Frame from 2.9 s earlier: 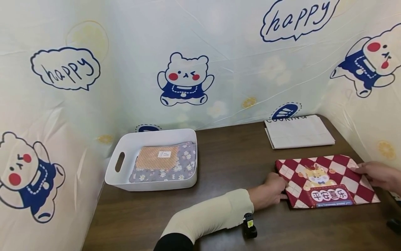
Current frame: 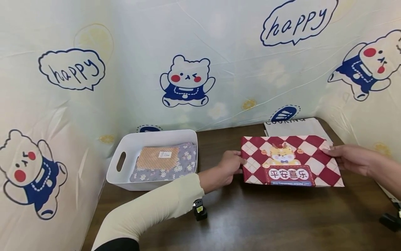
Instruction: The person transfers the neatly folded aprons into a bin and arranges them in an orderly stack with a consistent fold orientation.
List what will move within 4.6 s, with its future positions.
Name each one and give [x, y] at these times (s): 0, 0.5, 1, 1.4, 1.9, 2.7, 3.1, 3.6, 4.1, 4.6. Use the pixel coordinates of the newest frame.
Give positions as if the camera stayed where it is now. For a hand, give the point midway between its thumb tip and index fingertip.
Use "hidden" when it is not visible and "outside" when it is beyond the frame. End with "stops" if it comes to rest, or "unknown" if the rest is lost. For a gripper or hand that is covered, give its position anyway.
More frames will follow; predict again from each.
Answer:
red and cream checkered apron: [289, 160] [283, 157] [275, 154] [269, 154] [264, 153] [256, 151] [252, 150] [247, 149] [243, 150] [237, 149]
left hand: [241, 157] [232, 151] [224, 149] [220, 148] [214, 147] [206, 147] [202, 148] [197, 146] [194, 147] [188, 146]
right hand: [315, 152] [310, 148] [303, 144] [298, 143] [293, 143] [285, 138] [281, 137] [276, 137] [273, 136] [267, 135]

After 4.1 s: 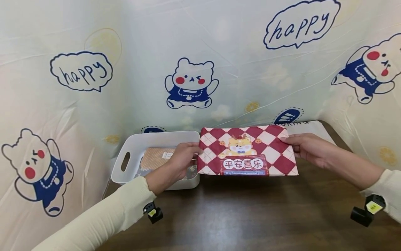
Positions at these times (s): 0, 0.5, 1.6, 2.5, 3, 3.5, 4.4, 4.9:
red and cream checkered apron: [246, 151] [240, 150] [229, 149] [217, 151] [208, 151] [198, 150] [181, 150] [169, 150]
left hand: [197, 148] [191, 146] [181, 147] [171, 149] [162, 149] [152, 148] [134, 148] [123, 149]
right hand: [275, 138] [270, 136] [260, 138] [248, 141] [239, 140] [228, 139] [211, 139] [198, 139]

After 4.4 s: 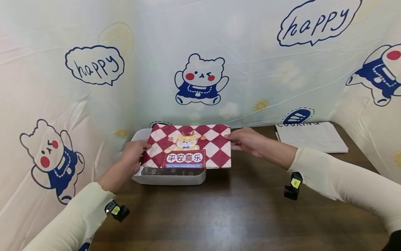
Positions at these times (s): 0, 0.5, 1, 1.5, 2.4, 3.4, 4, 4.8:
red and cream checkered apron: [189, 146] [177, 146] [168, 145] [165, 146] [166, 147] [173, 157] stops
left hand: [143, 142] [132, 143] [123, 143] stops
right hand: [219, 137] [207, 136] [196, 136] [193, 138] [192, 139] [197, 136] [221, 129] [264, 124]

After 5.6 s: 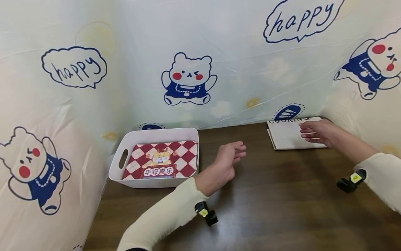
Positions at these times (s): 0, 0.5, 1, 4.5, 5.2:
white apron with COOKING lettering: [297, 134] [297, 134] [297, 134] [294, 135] [286, 137]
left hand: [238, 145] [259, 137] unknown
right hand: [294, 126] [314, 122] [323, 128] unknown

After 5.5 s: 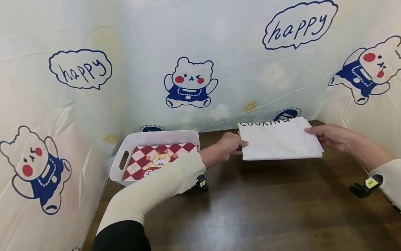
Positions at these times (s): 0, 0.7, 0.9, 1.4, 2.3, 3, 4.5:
white apron with COOKING lettering: [279, 139] [267, 141] [263, 143] [252, 143] [240, 145] [227, 145] [197, 143]
left hand: [242, 143] [229, 144] [224, 146] [213, 145] [200, 144] [188, 145] [157, 143]
right hand: [299, 132] [287, 134] [284, 136] [275, 135] [264, 138] [253, 140] [224, 138]

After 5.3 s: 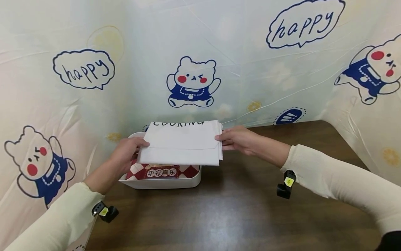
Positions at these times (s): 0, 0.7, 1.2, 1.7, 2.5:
white apron with COOKING lettering: [182, 143] [166, 145] [160, 149] [159, 152] [159, 153]
left hand: [139, 139] [126, 145] [118, 150] [118, 155] [119, 156]
right hand: [209, 138] [193, 141] [185, 144] stops

